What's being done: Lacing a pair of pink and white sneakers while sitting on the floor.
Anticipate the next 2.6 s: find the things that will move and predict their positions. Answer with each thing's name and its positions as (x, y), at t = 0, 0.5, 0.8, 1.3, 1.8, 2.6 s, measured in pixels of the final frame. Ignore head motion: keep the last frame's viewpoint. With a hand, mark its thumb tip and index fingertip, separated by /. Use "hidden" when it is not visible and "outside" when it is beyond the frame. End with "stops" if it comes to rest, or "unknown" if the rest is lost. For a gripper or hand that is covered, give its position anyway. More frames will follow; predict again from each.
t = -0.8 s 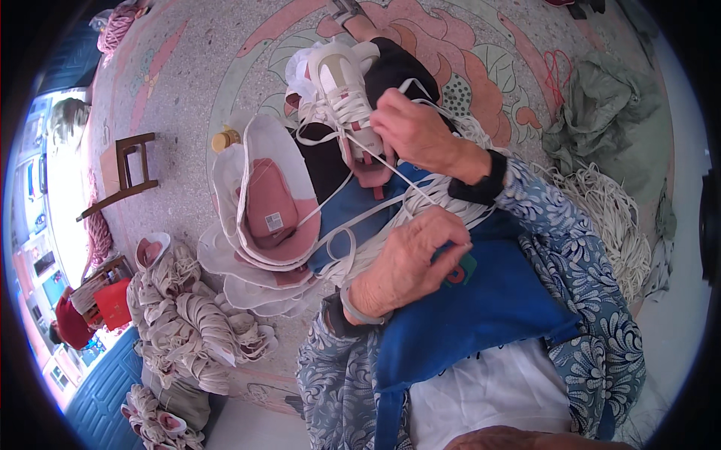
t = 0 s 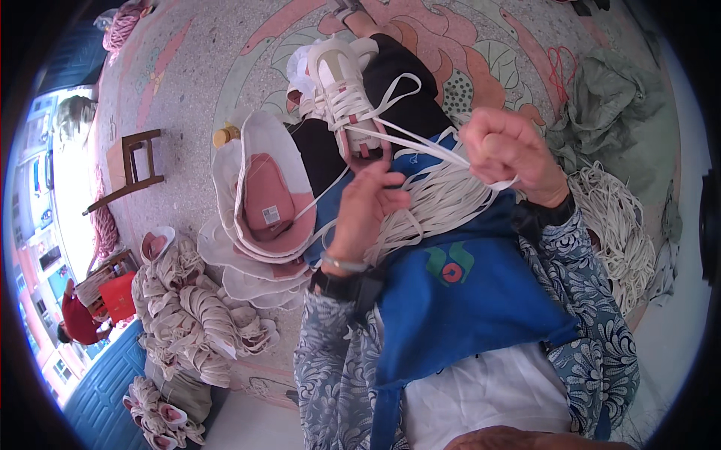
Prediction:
white shoelace: (394, 136) (380, 120) (379, 126) (405, 171) (398, 177) (374, 186)
left hand: (384, 172)/(395, 167) (372, 136)/(379, 131) (374, 137)/(383, 131) (376, 134)/(384, 129) (375, 125)/(389, 121) (340, 177)/(349, 162)
right hand: (477, 150)/(473, 160) (401, 123)/(405, 101) (393, 137)/(401, 136) (512, 332)/(507, 326) (542, 358)/(540, 343) (398, 327)/(409, 311)

